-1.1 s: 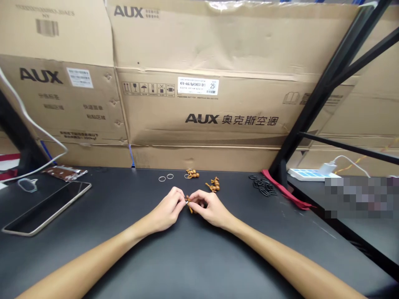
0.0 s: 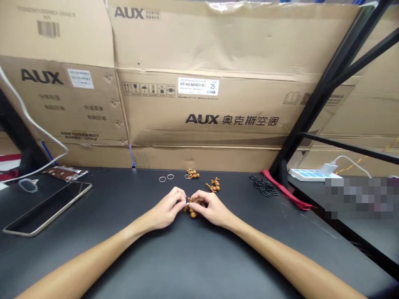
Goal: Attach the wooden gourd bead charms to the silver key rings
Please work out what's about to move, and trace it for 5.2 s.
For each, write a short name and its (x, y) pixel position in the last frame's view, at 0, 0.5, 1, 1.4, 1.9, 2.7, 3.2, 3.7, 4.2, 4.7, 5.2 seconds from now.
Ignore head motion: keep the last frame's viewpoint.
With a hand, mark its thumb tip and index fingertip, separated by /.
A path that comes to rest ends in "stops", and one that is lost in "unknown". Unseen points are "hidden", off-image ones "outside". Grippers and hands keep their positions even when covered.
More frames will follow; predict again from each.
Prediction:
wooden gourd bead charm: (193, 212) (193, 212) (192, 214) (193, 214) (193, 216) (190, 214) (190, 215) (189, 217) (192, 210) (195, 203) (195, 203)
right hand: (189, 205)/(191, 205) (191, 202)/(190, 204) (192, 204)/(190, 203) (193, 205)/(191, 205) (193, 206)/(193, 207) (192, 207)/(192, 205) (190, 205)/(193, 206) (190, 208)/(192, 209) (195, 204)/(191, 196) (194, 206)/(196, 204) (194, 205)/(195, 204)

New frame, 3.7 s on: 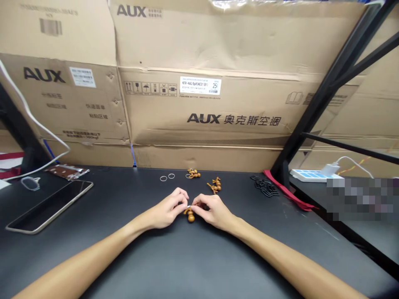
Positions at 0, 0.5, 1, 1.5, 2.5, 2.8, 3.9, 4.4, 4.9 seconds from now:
wooden gourd bead charm: (191, 216) (193, 209) (196, 203) (196, 202) (197, 200) (195, 203) (197, 199) (196, 200) (193, 202)
left hand: (188, 203)/(183, 212) (185, 202)/(184, 208) (184, 204)/(184, 209) (185, 207)/(186, 211) (185, 206)/(186, 209) (187, 208)/(187, 210) (185, 208)/(187, 210) (186, 208)/(187, 211) (190, 215)/(187, 215)
right hand: (192, 207)/(193, 209) (196, 203)/(193, 196) (195, 205)/(197, 203) (195, 204)/(196, 204) (195, 202)/(196, 202) (193, 206)/(194, 204) (196, 200)/(197, 200) (195, 201)/(197, 201) (193, 210)/(195, 210)

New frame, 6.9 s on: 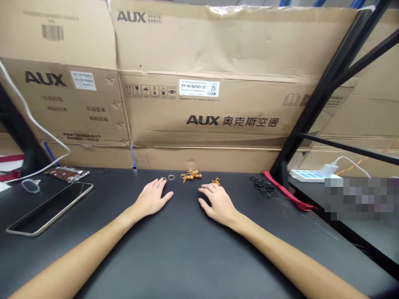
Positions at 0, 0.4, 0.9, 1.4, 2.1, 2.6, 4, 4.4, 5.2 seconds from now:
wooden gourd bead charm: (210, 191) (207, 193) (198, 200) (198, 200) (196, 205) (195, 206) (197, 202) (196, 204) (195, 212)
silver key ring: (163, 179) (176, 191) (185, 203) (185, 203) (184, 204) (182, 205) (189, 202) stops
left hand: (172, 193)/(167, 181) (179, 202)/(180, 194) (184, 210)/(186, 209) (184, 209)/(186, 210) (184, 207)/(182, 209) (182, 205)/(182, 211) (187, 198)/(184, 206) (188, 199)/(185, 206) (189, 202)/(187, 209)
right hand: (201, 199)/(199, 191) (209, 195)/(206, 195) (205, 204)/(194, 200) (205, 202)/(195, 197) (199, 204)/(194, 203) (197, 206)/(194, 207) (193, 201)/(192, 202) (192, 203)/(191, 203) (191, 203)/(192, 207)

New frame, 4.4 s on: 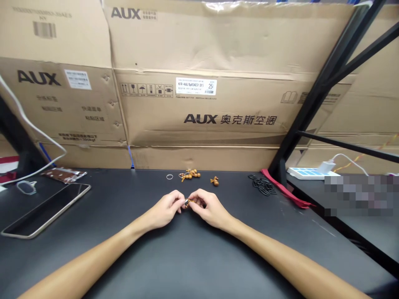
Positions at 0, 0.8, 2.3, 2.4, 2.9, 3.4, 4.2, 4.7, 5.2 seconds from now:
wooden gourd bead charm: (193, 203) (192, 212) (191, 205) (189, 205) (191, 202) (190, 203) (192, 200) (186, 190) (184, 178)
silver key ring: (186, 202) (188, 203) (182, 203) (182, 205) (183, 202) (182, 204) (184, 202) (181, 188) (175, 178)
left hand: (186, 198)/(183, 206) (187, 201)/(185, 208) (180, 206)/(181, 206) (182, 208)/(181, 207) (182, 207)/(180, 208) (184, 211)/(181, 209) (181, 206)/(181, 210) (185, 210)/(187, 199) (181, 205)/(181, 192)
right hand: (190, 202)/(189, 202) (189, 203)/(190, 206) (192, 209)/(193, 206) (192, 210)/(192, 207) (194, 206)/(194, 204) (193, 206)/(193, 205) (194, 202)/(195, 200) (191, 209)/(189, 198) (192, 208)/(191, 190)

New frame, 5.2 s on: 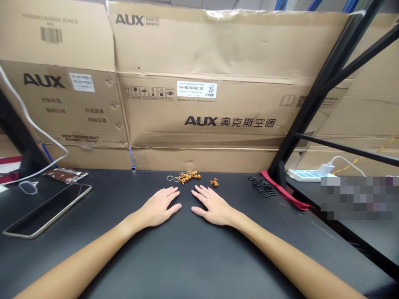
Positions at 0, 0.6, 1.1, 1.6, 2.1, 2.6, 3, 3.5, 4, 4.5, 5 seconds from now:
wooden gourd bead charm: (214, 183) (214, 183) (209, 185) (205, 188) (197, 201) (198, 201) (197, 200) (200, 202) (195, 208) (193, 212) (192, 212)
silver key ring: (170, 178) (170, 178) (170, 178) (168, 181) (179, 201) (180, 201) (179, 202) (186, 206) stops
left hand: (181, 206)/(181, 193) (181, 206)/(182, 193) (179, 204)/(180, 192) (172, 194)/(171, 184) (179, 203)/(182, 206) (180, 204)/(180, 207) (179, 202)/(179, 207) (184, 204)/(184, 210) (186, 203)/(184, 209) stops

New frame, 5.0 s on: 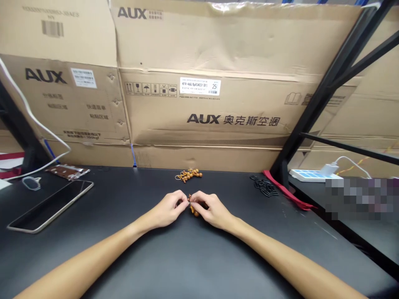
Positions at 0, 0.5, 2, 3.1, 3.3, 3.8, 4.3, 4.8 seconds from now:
wooden gourd bead charm: (195, 210) (196, 212) (196, 201) (195, 202) (194, 205) (194, 203) stops
left hand: (190, 202)/(187, 207) (187, 201)/(185, 208) (185, 205)/(186, 209) (186, 208)/(186, 209) (185, 206)/(186, 209) (185, 206)/(186, 210) (186, 207)/(185, 211) (189, 214)/(188, 212)

